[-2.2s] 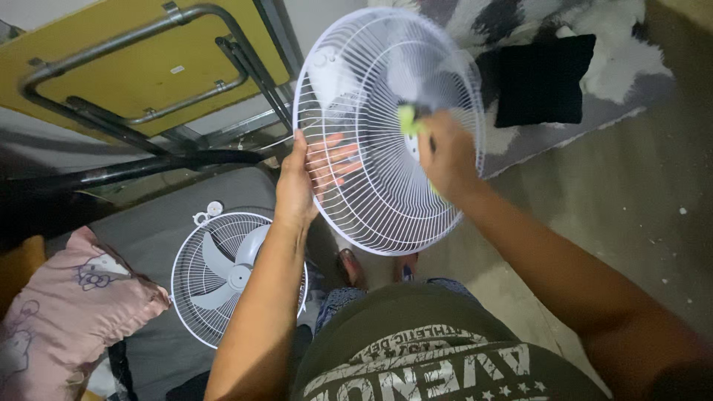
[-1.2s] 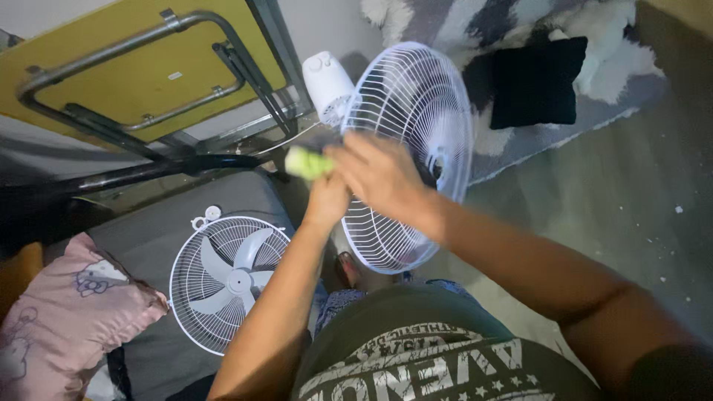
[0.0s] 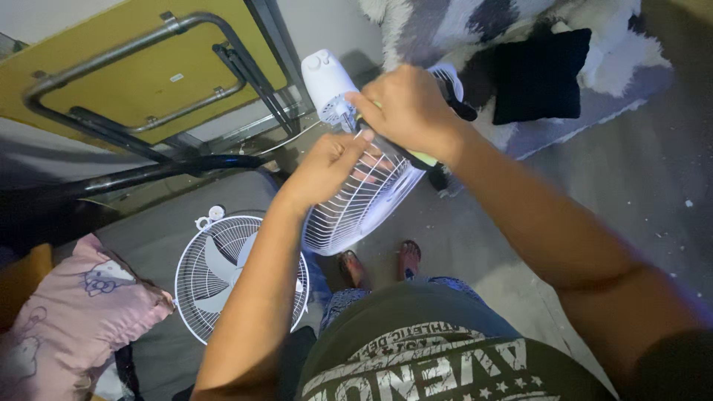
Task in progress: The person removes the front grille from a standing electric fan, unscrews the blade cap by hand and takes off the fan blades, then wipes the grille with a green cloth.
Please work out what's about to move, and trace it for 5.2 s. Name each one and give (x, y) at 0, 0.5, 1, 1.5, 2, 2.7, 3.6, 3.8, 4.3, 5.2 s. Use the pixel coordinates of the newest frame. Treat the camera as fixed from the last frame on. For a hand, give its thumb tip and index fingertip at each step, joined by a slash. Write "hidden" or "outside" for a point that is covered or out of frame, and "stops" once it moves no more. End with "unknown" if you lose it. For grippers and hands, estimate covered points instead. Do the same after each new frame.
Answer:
white wire fan grille: (377, 178) (378, 189) (376, 139) (391, 140) (394, 143) (394, 131) (371, 130) (382, 134) (391, 142) (392, 157)
green and gray cloth: (414, 147) (431, 127) (407, 79) (412, 30) (425, 36) (359, 106) (357, 112) (422, 59) (397, 75) (435, 93)
left hand: (367, 136)/(384, 149) (355, 151)/(374, 152) (308, 133)/(345, 131) (310, 142)/(347, 130) (302, 144)/(342, 133) (344, 150)/(351, 119) (328, 180)/(324, 119) (340, 188)/(339, 125) (350, 182)/(352, 122) (347, 193)/(354, 135)
right hand: (359, 90)/(378, 96) (373, 72)/(384, 74) (417, 33)/(407, 18) (398, 51)/(400, 38) (416, 19)/(425, 6) (339, 115)/(347, 100) (376, 132)/(378, 114) (422, 50)/(425, 40) (390, 57)/(391, 46) (421, 32)/(428, 22)

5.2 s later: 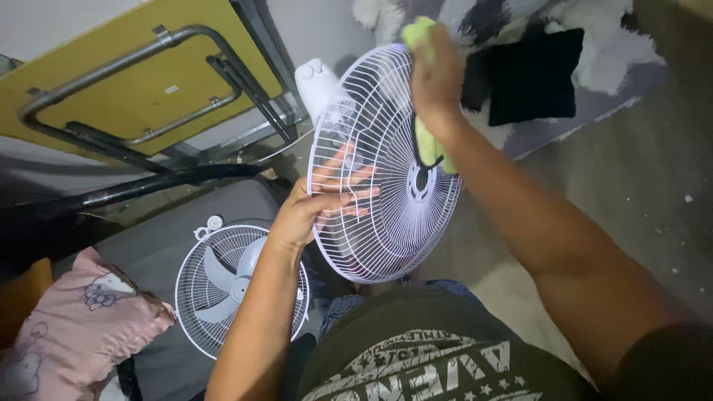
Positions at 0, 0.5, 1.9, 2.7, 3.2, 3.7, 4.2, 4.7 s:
white wire fan grille: (385, 165) (389, 167) (379, 118) (392, 159) (393, 165) (385, 130) (396, 146) (395, 152)
green and gray cloth: (426, 100) (440, 84) (354, 157) (405, 71) (417, 81) (406, 139) (423, 86) (433, 86)
left hand: (342, 202)/(348, 145) (347, 203)/(354, 147) (346, 178)/(334, 133) (356, 197)/(358, 148) (363, 196)/(378, 168) (376, 189)/(375, 156) (360, 192)/(362, 150) (356, 199)/(359, 152)
right hand: (409, 42)/(416, 32) (408, 33)/(416, 20) (354, 148)/(353, 133) (402, 72)/(402, 57) (396, 38)/(405, 34) (319, 131)/(331, 118) (422, 43)/(432, 48) (427, 63)/(429, 53)

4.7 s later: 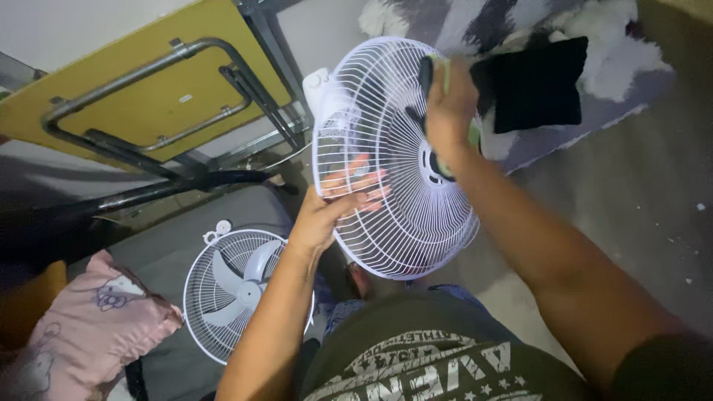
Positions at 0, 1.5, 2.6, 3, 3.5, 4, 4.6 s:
white wire fan grille: (397, 158) (402, 168) (390, 149) (359, 124) (359, 139) (390, 158) (389, 170)
green and gray cloth: (435, 95) (415, 57) (473, 98) (476, 86) (449, 82) (370, 112) (431, 97)
left hand: (359, 203)/(363, 158) (379, 203)/(386, 168) (344, 202)/(336, 145) (242, 131)/(323, 124) (304, 96)/(347, 88) (337, 141)/(364, 141) (379, 181)/(387, 141)
right hand: (429, 73)/(430, 63) (405, 27)/(421, 37) (437, 53)/(446, 47) (445, 26)/(448, 30) (416, 25)/(423, 15) (330, 106)/(338, 78) (388, 40)/(402, 34)

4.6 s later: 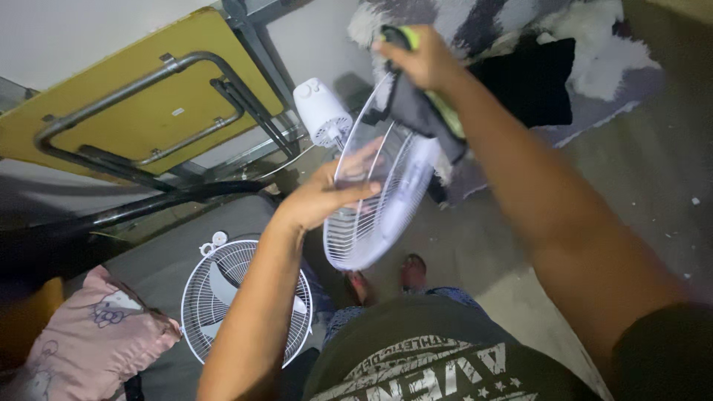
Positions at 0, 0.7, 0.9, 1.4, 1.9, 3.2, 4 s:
white wire fan grille: (381, 176) (382, 167) (379, 164) (383, 168) (390, 171) (370, 142) (373, 158)
green and gray cloth: (421, 102) (340, 158) (340, 138) (344, 144) (428, 77) (380, 141) (427, 116)
left hand: (371, 188)/(378, 148) (358, 196)/(353, 165) (360, 194)/(355, 158) (356, 203)/(355, 163) (359, 215)/(360, 160) (335, 190)/(324, 138) (325, 188)/(320, 139)
right hand: (375, 47)/(390, 41) (332, 169)/(332, 131) (353, 144)/(348, 121) (346, 161)/(336, 140) (412, 40)/(425, 50) (370, 145)/(371, 133) (430, 124)/(433, 114)

